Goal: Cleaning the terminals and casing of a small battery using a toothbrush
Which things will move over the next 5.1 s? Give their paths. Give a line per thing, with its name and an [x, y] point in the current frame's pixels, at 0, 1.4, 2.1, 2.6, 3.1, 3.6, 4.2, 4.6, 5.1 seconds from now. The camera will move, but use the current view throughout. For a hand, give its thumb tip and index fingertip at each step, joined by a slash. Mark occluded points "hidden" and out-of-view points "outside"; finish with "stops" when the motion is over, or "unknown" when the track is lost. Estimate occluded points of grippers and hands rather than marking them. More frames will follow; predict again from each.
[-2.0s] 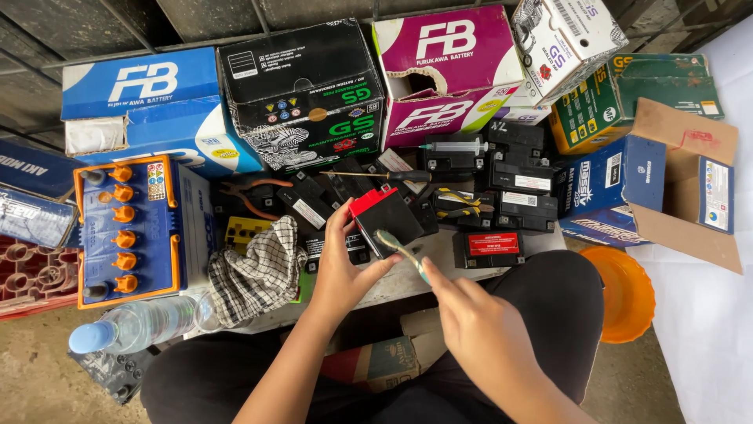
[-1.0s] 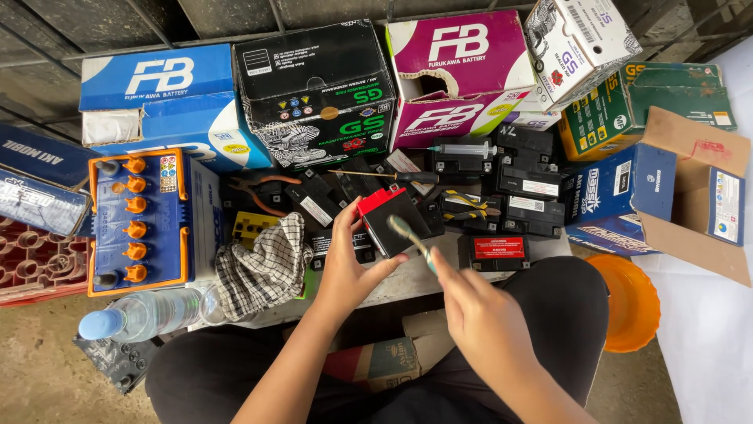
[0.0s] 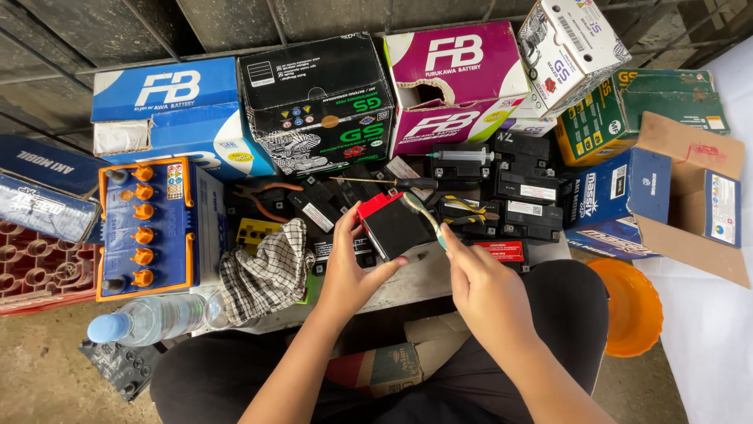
green and white toothbrush: [434, 224] [420, 258] [432, 257] [410, 272] [429, 231] [414, 246] [420, 243] [408, 257] [432, 234]
right hand: [454, 262]/[442, 229] [447, 296]/[433, 262] [455, 290]/[444, 260] [438, 306]/[421, 275] [456, 270]/[440, 235] [445, 288]/[425, 248] [447, 286]/[430, 247] [438, 295]/[419, 260] [457, 274]/[442, 240]

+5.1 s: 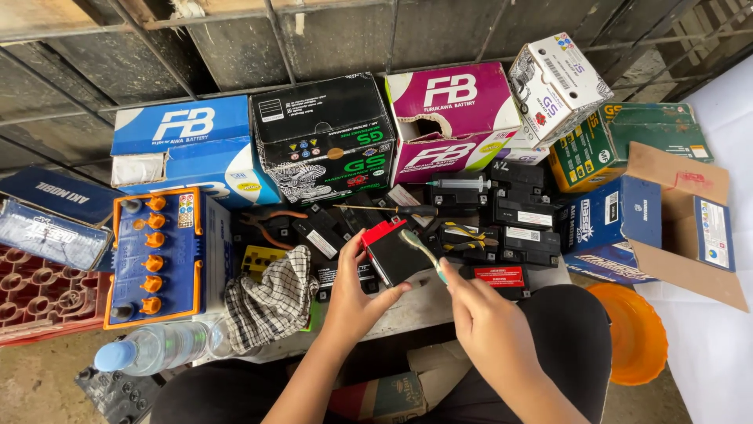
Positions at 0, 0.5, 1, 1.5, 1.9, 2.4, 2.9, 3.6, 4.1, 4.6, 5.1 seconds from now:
small black battery with red top: [397, 250] [396, 249] [397, 249] [394, 250] [397, 249] [395, 248] [395, 247] [406, 257] [423, 255] [407, 246] [396, 255]
green and white toothbrush: [432, 258] [419, 276] [424, 267] [429, 262] [414, 275] [426, 262] [430, 251] [441, 263] [446, 263] [433, 278] [441, 272]
left hand: [407, 287]/[364, 230] [407, 287]/[364, 230] [407, 287]/[363, 231] [408, 286]/[363, 230] [408, 286]/[363, 232] [409, 285]/[364, 229] [420, 279]/[357, 235] [402, 299]/[418, 234] [439, 293]/[419, 229] [413, 273]/[376, 233] [403, 286]/[371, 236]
right hand: [457, 297]/[442, 264] [444, 312]/[429, 276] [449, 310]/[436, 271] [452, 302]/[439, 267] [440, 311]/[423, 276] [449, 302]/[438, 266] [444, 282]/[439, 255] [447, 295]/[446, 270] [456, 299]/[453, 269] [452, 317]/[443, 281] [458, 312]/[451, 277]

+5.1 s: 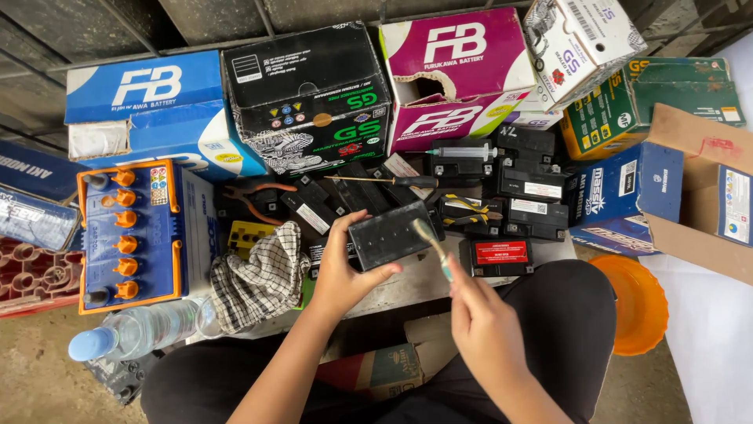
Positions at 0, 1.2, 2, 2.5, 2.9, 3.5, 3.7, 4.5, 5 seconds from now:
green and white toothbrush: [440, 252] [449, 252] [446, 248] [440, 230] [430, 225] [393, 240] [415, 232] [383, 245] [397, 235]
right hand: [458, 294]/[451, 258] [462, 295]/[457, 261] [463, 290]/[456, 256] [453, 275]/[453, 233] [445, 277]/[437, 231] [416, 295]/[398, 245] [433, 281]/[421, 233] [408, 297]/[388, 248] [420, 287]/[404, 240]

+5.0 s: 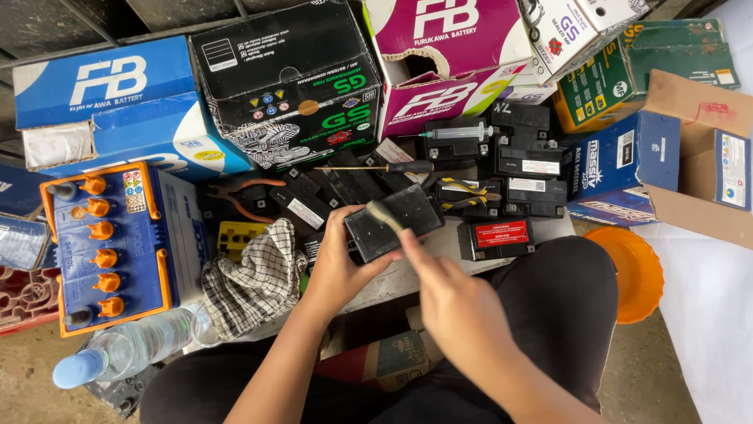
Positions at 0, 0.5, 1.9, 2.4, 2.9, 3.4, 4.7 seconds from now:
green and white toothbrush: [398, 228] [399, 231] [429, 210] [435, 205] [433, 206] [430, 210] [375, 233]
right hand: [425, 281]/[406, 233] [427, 283]/[405, 234] [451, 266]/[436, 214] [458, 260]/[442, 214] [455, 261]/[441, 215] [451, 264]/[436, 214] [403, 286]/[380, 241]

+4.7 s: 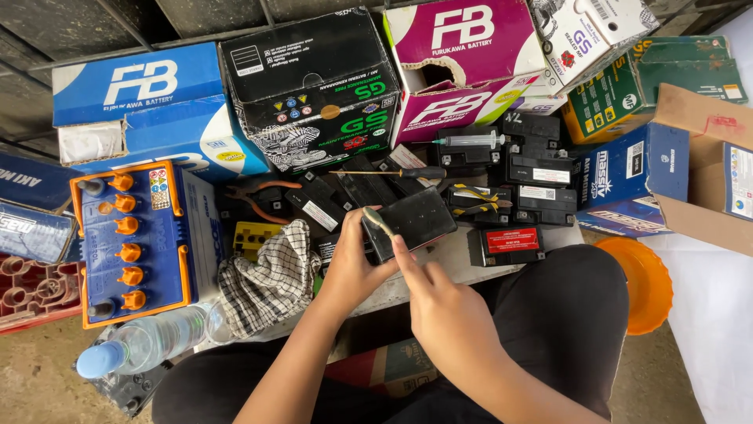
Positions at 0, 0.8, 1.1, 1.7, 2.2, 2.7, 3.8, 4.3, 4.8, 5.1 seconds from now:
green and white toothbrush: [392, 236] [439, 217] [399, 234] [389, 241] [394, 234] [407, 240] [399, 251] [404, 247] [406, 264] [443, 263]
right hand: [418, 288]/[397, 243] [459, 270]/[447, 221] [427, 289]/[405, 240] [417, 292]/[397, 246] [418, 289]/[400, 238] [432, 291]/[411, 245] [434, 297]/[405, 257] [440, 293]/[410, 253] [444, 312]/[414, 272] [472, 310]/[451, 269]

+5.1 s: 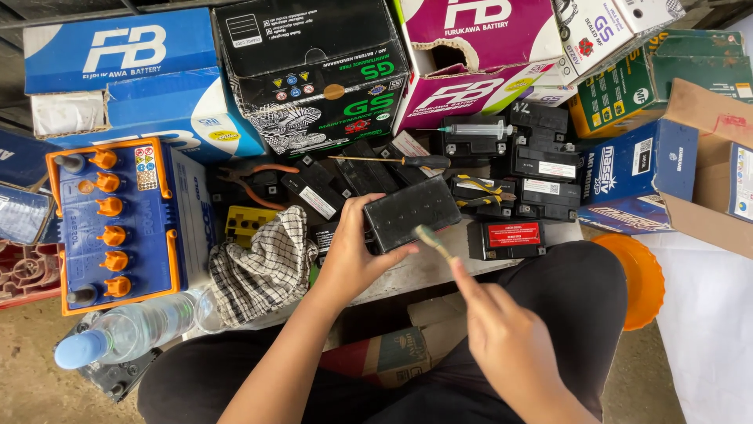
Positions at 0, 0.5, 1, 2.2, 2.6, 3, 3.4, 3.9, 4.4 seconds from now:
green and white toothbrush: [447, 256] [455, 242] [452, 245] [417, 235] [417, 238] [410, 243] [409, 247] [450, 226] [427, 247]
right hand: [475, 304]/[456, 263] [474, 292]/[465, 248] [473, 290]/[460, 251] [442, 290]/[425, 241] [444, 288]/[429, 240] [436, 298]/[417, 249] [439, 299]/[417, 254] [464, 272]/[459, 236] [442, 291]/[437, 253]

